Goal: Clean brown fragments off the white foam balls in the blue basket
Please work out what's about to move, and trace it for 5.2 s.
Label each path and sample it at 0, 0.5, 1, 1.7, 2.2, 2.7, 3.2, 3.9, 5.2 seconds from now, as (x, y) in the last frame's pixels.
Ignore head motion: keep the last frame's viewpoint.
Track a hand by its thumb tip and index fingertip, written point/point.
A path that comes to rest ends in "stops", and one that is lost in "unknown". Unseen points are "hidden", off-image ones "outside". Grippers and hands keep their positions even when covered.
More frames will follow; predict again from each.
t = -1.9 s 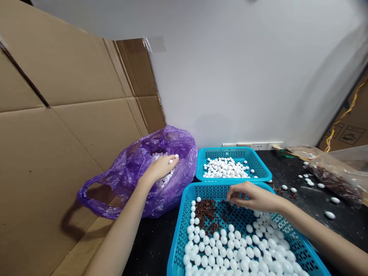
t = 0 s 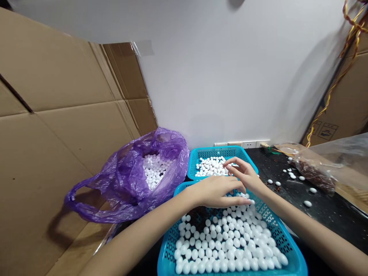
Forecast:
white foam ball: hidden hidden hidden (219, 195) (217, 182) (219, 179) (217, 186) (218, 190) (217, 186)
left hand: (248, 204)/(245, 196) (221, 192)/(218, 194) (212, 206)/(212, 205) (215, 203)/(216, 202) (212, 188)/(212, 189) (210, 187)/(211, 188) (212, 188)/(212, 189) (215, 193)/(217, 193) (216, 194)/(215, 192)
right hand: (227, 166)/(225, 167) (223, 189)/(221, 190) (226, 208)/(225, 206) (222, 199)/(219, 196) (219, 184)/(218, 182) (220, 182)/(217, 180) (219, 187)/(216, 186) (220, 189)/(217, 190) (220, 186)/(217, 184)

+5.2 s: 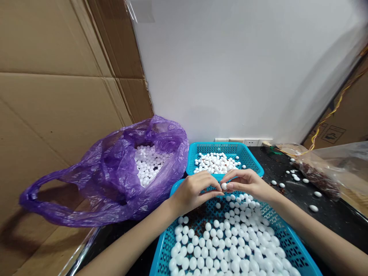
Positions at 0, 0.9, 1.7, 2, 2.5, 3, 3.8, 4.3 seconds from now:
right hand: (228, 188)/(223, 185) (227, 191)/(222, 189) (227, 192)/(221, 188) (227, 193)/(222, 189) (227, 191)/(222, 188) (227, 191)/(221, 188) (231, 175)/(231, 170) (310, 220)/(287, 220)

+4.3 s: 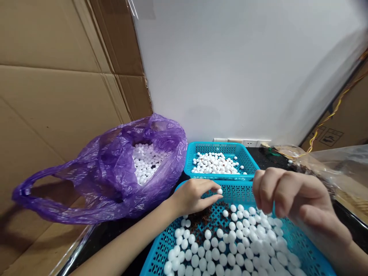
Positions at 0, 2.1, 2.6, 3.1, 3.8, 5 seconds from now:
white foam ball: (220, 192) (213, 185) (214, 186) (217, 187) (221, 185) (219, 183)
left hand: (220, 198)/(221, 192) (215, 189)/(214, 187) (215, 190)/(214, 187) (218, 194)/(218, 188) (218, 192)/(221, 182) (216, 189)/(214, 186)

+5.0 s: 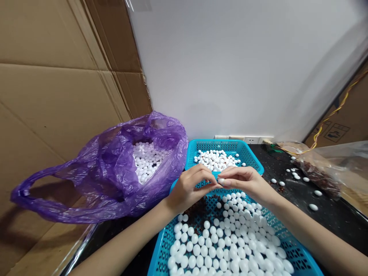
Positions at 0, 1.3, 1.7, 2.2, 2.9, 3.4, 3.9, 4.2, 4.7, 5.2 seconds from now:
white foam ball: (221, 181) (223, 183) (223, 182) (221, 185) (222, 183) (223, 181) (227, 174) hidden hidden hidden
left hand: (219, 187)/(217, 185) (219, 186)/(220, 187) (220, 185)/(218, 186) (222, 187)/(211, 183) (219, 187)/(210, 186) (220, 188)/(219, 184) (221, 189)/(220, 187) (220, 187)/(220, 185) (221, 198)/(222, 198) (216, 191)/(216, 191)
right hand: (224, 185)/(221, 179) (224, 185)/(223, 183) (226, 188)/(224, 180) (227, 193)/(225, 187) (226, 187)/(222, 181) (226, 185)/(222, 179) (229, 177)/(227, 170) (232, 173)/(228, 169) (227, 171)/(224, 168) (246, 151)/(241, 148)

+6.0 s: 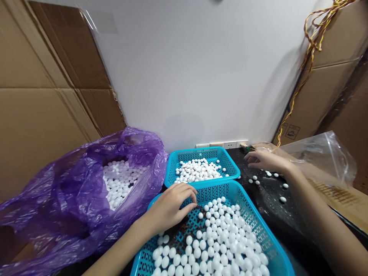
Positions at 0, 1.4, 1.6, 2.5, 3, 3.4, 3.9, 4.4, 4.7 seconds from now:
small brown fragment: hidden hidden (202, 208) (201, 200) (201, 199) (202, 199) (202, 201) (201, 204) hidden
left hand: (197, 204)/(196, 205) (199, 215)/(199, 215) (201, 211)/(200, 211) (199, 203)/(202, 199) (199, 202)/(200, 200) (199, 202)/(200, 200) (201, 207)/(201, 203) (199, 205)/(200, 204) (197, 203)/(199, 203)
right hand: (250, 165)/(243, 161) (207, 221)/(204, 219) (203, 217)/(204, 215) (202, 204)/(204, 207) (205, 200)/(201, 204) (204, 202)/(201, 206) (203, 204)/(203, 210) (204, 205)/(202, 211) (209, 208)/(203, 210)

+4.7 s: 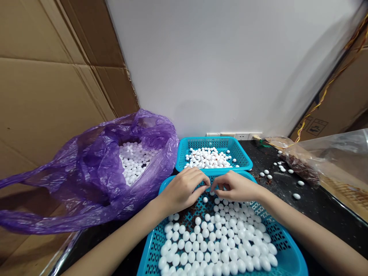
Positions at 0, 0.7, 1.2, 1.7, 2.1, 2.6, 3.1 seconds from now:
white foam ball: hidden (212, 181) (216, 171) (216, 164) (214, 172) (213, 176) (213, 177)
left hand: (207, 186)/(208, 187) (206, 184)/(209, 185) (211, 177)/(210, 179) (211, 180)/(209, 181) (210, 182)/(209, 183) stops
right hand: (217, 192)/(212, 194) (214, 186)/(213, 182) (218, 173)/(215, 169) (219, 166)/(216, 164) (217, 174)/(211, 170) (216, 177)/(210, 174) (216, 180)/(211, 176)

